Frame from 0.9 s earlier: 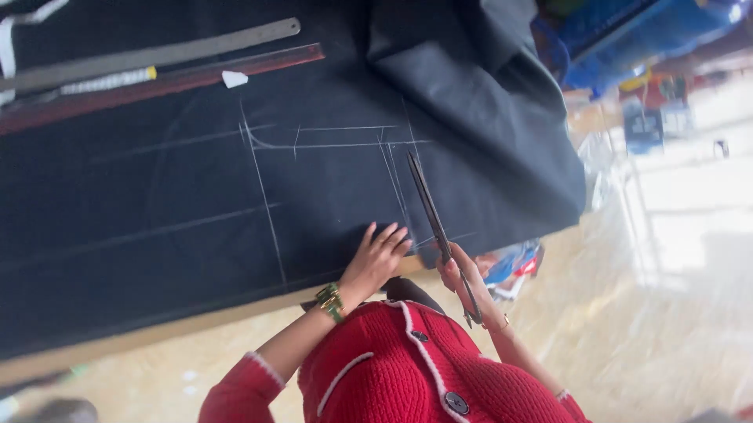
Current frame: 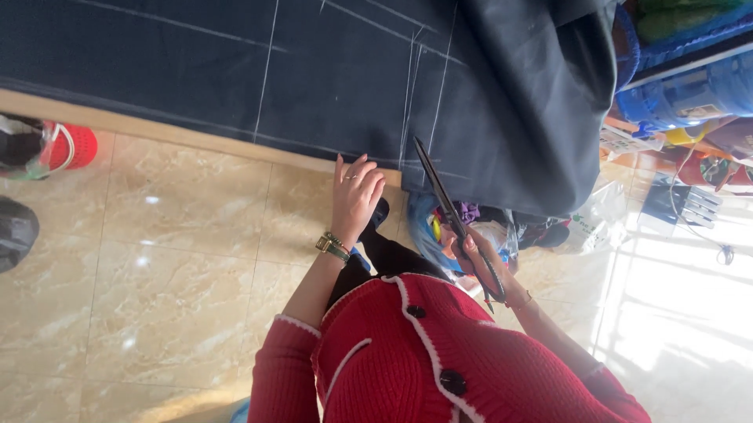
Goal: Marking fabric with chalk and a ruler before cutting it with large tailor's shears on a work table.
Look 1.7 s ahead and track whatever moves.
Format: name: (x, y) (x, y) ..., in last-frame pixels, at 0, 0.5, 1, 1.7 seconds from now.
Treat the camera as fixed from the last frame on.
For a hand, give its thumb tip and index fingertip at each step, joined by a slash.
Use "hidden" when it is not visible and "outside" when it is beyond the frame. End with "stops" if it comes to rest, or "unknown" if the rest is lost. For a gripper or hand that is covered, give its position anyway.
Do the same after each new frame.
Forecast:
large black tailor's shears: (459, 228) (462, 245) (503, 142) (515, 49)
left hand: (384, 177)/(383, 175) (382, 194)/(382, 184) (411, 100)/(400, 76) (400, 67)/(398, 60)
right hand: (466, 231)/(450, 251) (470, 238)/(454, 246) (528, 135)/(497, 171) (549, 20)/(516, 85)

